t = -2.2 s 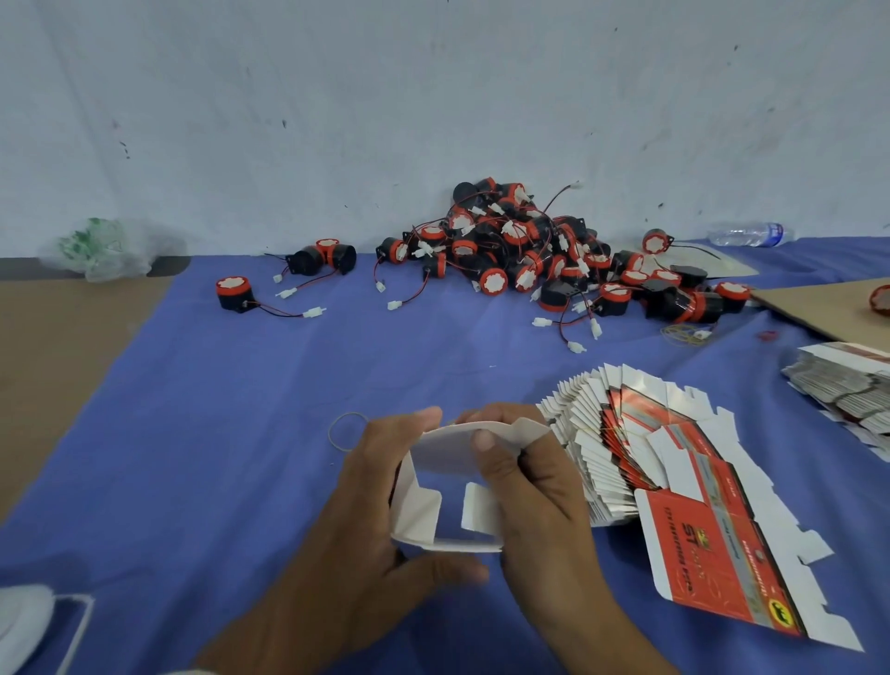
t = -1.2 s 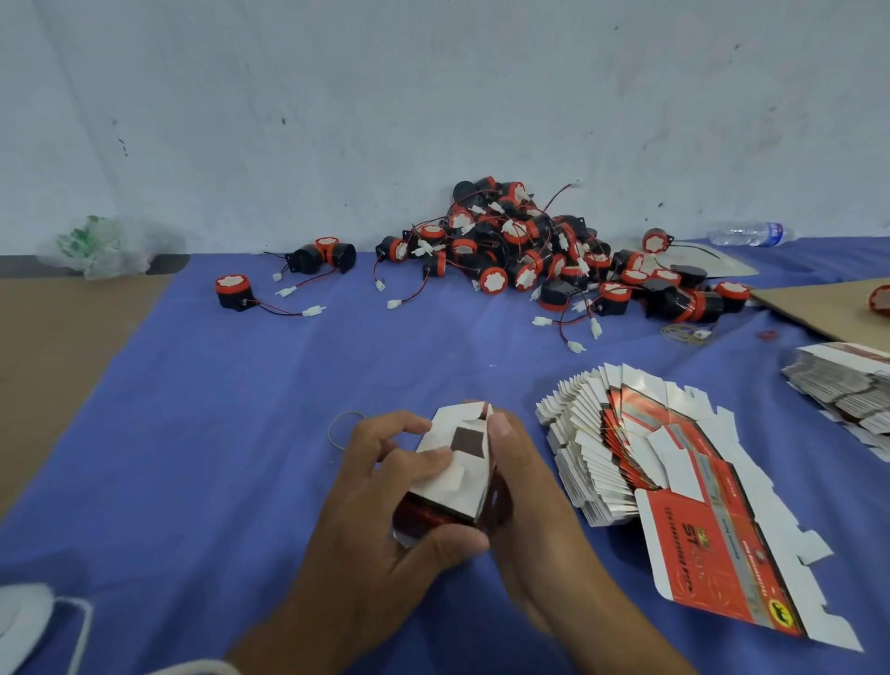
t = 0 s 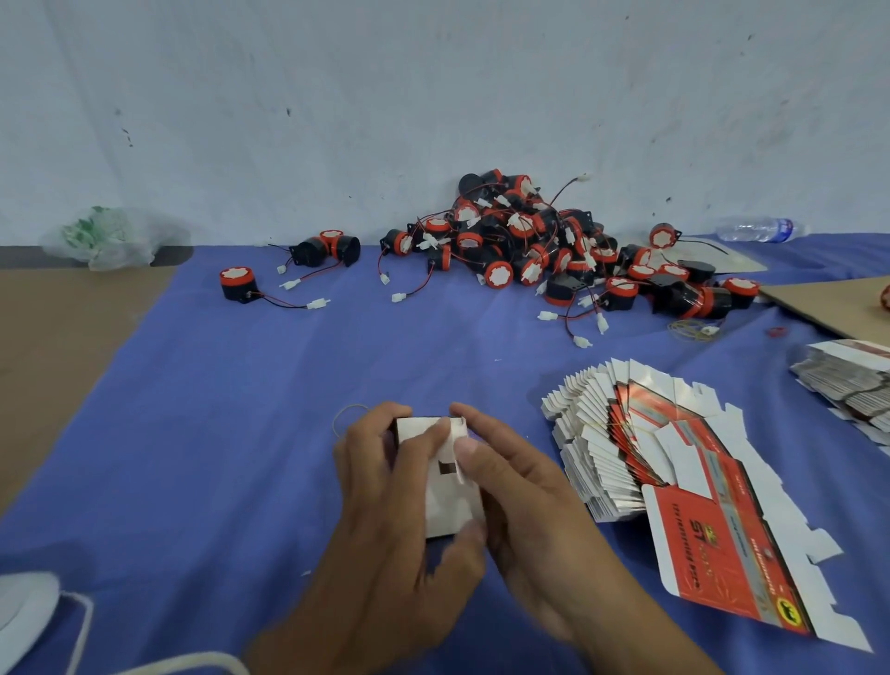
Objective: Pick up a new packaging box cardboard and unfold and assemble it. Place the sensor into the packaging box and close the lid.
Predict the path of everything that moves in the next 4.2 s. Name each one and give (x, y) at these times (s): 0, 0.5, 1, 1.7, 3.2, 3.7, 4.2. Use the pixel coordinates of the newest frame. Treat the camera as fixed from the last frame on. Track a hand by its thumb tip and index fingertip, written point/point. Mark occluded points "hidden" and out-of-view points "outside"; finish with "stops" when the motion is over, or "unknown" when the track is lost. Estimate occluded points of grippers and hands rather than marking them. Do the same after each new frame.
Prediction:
red and white cardboard box: (438, 476) (443, 498) (441, 498) (451, 508) (417, 436) (411, 435) (418, 464)
red and black wired sensor: (562, 290) (562, 290) (562, 290) (562, 290) hidden hidden (445, 369)
left hand: (471, 519)/(463, 428) (488, 542)/(453, 425) (489, 532)/(442, 424) (487, 561)/(445, 422) (422, 493)/(399, 435) (416, 482)/(398, 425) (393, 516)/(390, 451)
right hand: (454, 464)/(434, 415) (438, 471)/(436, 405) (453, 452)/(441, 399) (458, 469)/(429, 424) (523, 310)/(523, 303) (438, 330)/(450, 341) (443, 391)/(458, 341)

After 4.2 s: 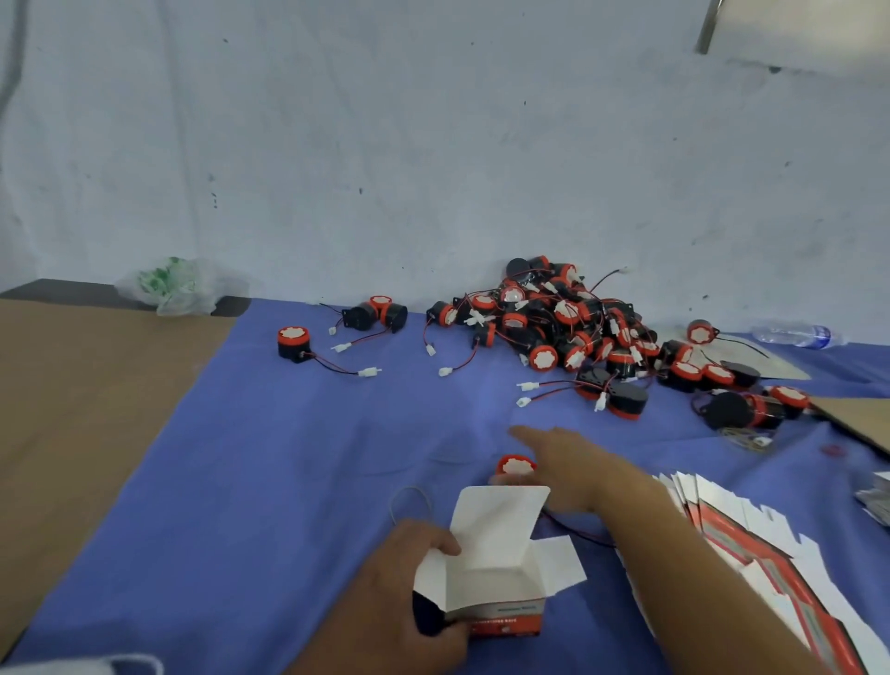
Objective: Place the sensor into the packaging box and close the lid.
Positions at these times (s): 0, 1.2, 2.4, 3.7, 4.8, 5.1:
red and white cardboard box: (494, 578) (479, 564) (495, 583) (496, 578) (498, 573) (479, 569)
red and black wired sensor: (517, 470) (490, 580) (491, 579) (493, 572) (479, 572) (479, 572)
left hand: (463, 636)/(467, 561) (495, 627)/(471, 560) (487, 645)/(473, 559) (493, 646)/(476, 552) (481, 589)/(476, 543) (460, 556)/(491, 547)
right hand: (503, 486)/(515, 431) (453, 630)/(450, 582) (528, 536)/(524, 542) (512, 535)/(519, 549) (511, 521)/(540, 510) (528, 492)/(502, 514)

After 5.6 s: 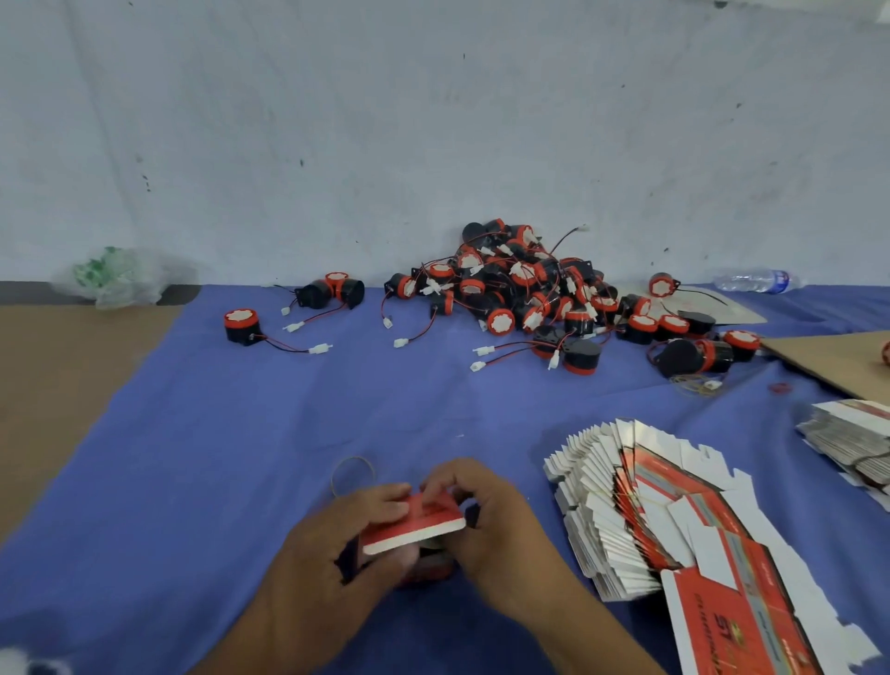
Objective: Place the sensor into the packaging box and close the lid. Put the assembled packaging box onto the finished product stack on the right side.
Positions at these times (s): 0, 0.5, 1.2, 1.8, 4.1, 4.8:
red and white cardboard box: hidden hidden hidden hidden (740, 572) (669, 444)
left hand: (413, 553)/(414, 510) (405, 552)/(410, 498) (408, 542)/(416, 504) (416, 539)/(425, 514) (395, 550)/(402, 548) (387, 522)/(395, 513)
right hand: (436, 525)/(422, 511) (416, 533)/(400, 497) (425, 510)/(407, 508) (416, 550)/(413, 511) (747, 669)/(718, 577) (702, 452)/(692, 485)

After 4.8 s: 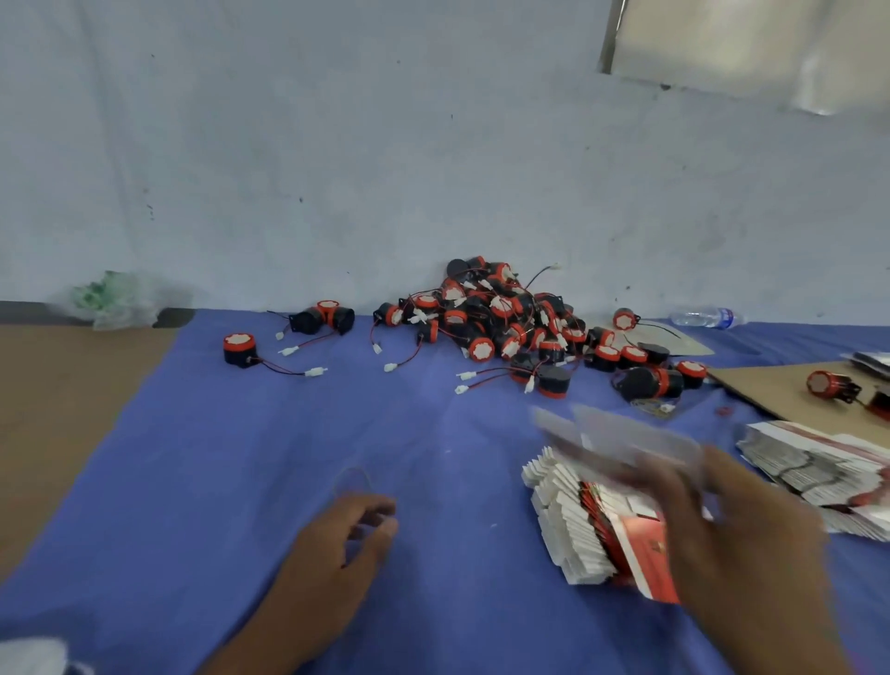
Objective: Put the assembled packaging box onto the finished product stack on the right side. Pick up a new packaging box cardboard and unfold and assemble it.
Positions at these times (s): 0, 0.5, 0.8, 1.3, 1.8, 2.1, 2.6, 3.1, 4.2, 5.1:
red and white cardboard box: (619, 445) (417, 466) (411, 500) (387, 505) (410, 461) (411, 493) (449, 488) (421, 540) (432, 543) (412, 568)
left hand: (390, 521)/(397, 512) (396, 491)/(408, 454) (408, 510)/(404, 462) (391, 508)/(401, 481) (387, 496)/(396, 491) (388, 484)/(434, 534) (437, 538)/(443, 481) (406, 512)/(365, 450) (437, 543)/(422, 471) (379, 547)/(392, 486)
right hand: (641, 450)/(636, 477) (401, 495)/(438, 430) (397, 526)/(396, 461) (412, 544)/(393, 472) (412, 514)/(429, 537) (401, 522)/(437, 451) (497, 477)/(487, 431) (438, 531)/(419, 478) (457, 490)/(480, 425) (417, 516)/(407, 497)

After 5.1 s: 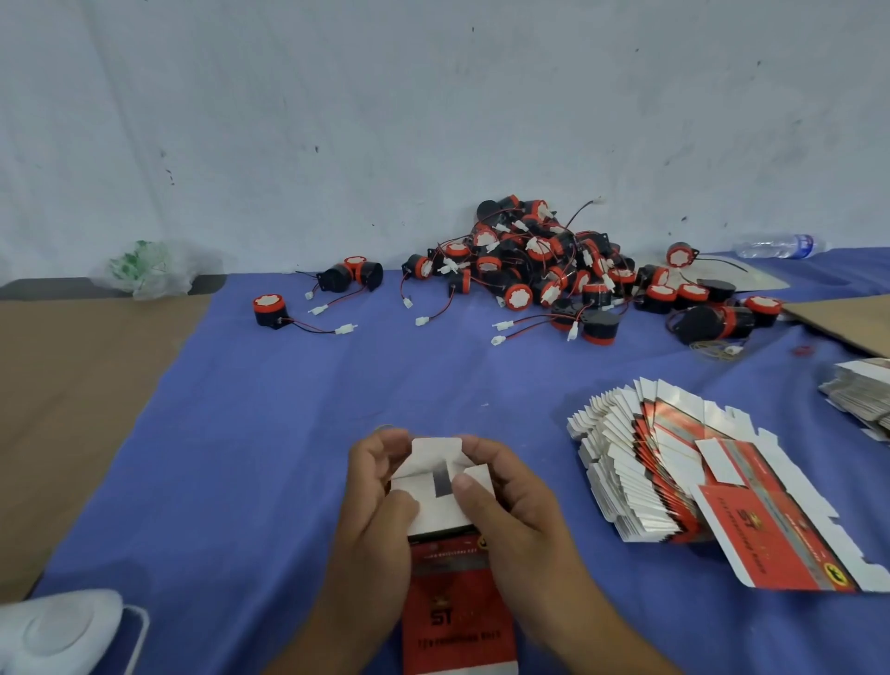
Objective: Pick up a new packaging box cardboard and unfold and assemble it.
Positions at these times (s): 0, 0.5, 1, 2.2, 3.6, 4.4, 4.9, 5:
red and white cardboard box: (448, 529) (444, 539) (448, 513) (469, 502) (455, 483) (458, 477) hidden hidden
red and black wired sensor: (599, 327) (599, 327) (599, 327) (599, 327) (599, 327) (599, 327) (571, 316) (565, 314)
left hand: (412, 507)/(423, 443) (425, 454)/(424, 460) (494, 552)/(465, 482) (496, 529)/(448, 430) (452, 492)/(438, 464) (453, 498)/(451, 454) unknown
right hand: (450, 475)/(438, 454) (464, 481)/(445, 452) (459, 462)/(444, 488) (457, 499)/(458, 418) (461, 554)/(445, 453) (464, 486)/(467, 482) (579, 341)/(579, 298) unknown

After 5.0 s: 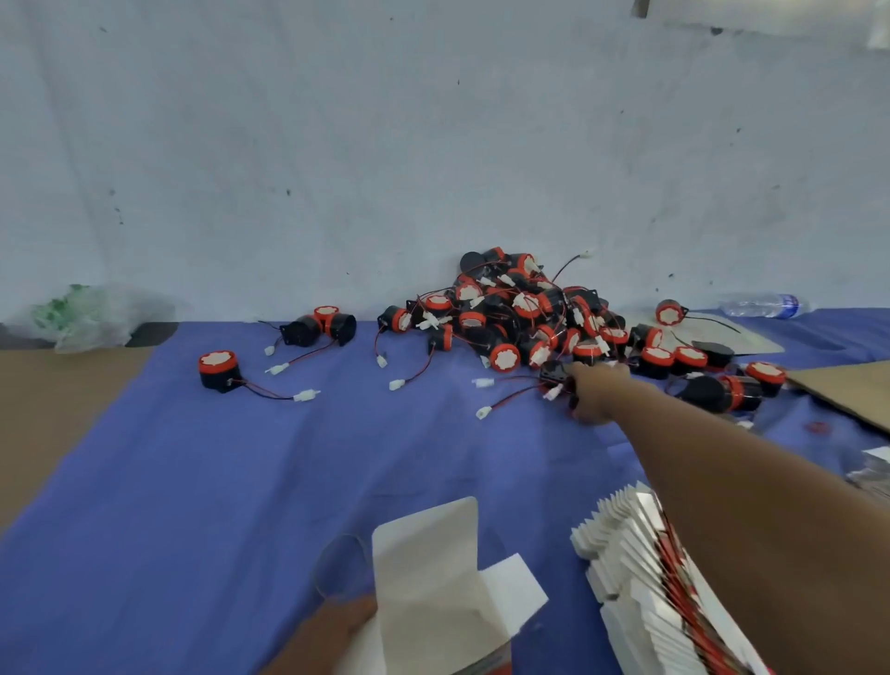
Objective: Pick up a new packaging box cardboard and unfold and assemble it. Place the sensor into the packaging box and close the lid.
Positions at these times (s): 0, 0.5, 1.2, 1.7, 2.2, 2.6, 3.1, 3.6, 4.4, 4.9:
red and white cardboard box: hidden hidden (415, 662) (439, 665) outside outside outside outside (417, 640) (422, 661)
red and black wired sensor: (577, 412) (536, 400) outside outside outside outside outside outside stops

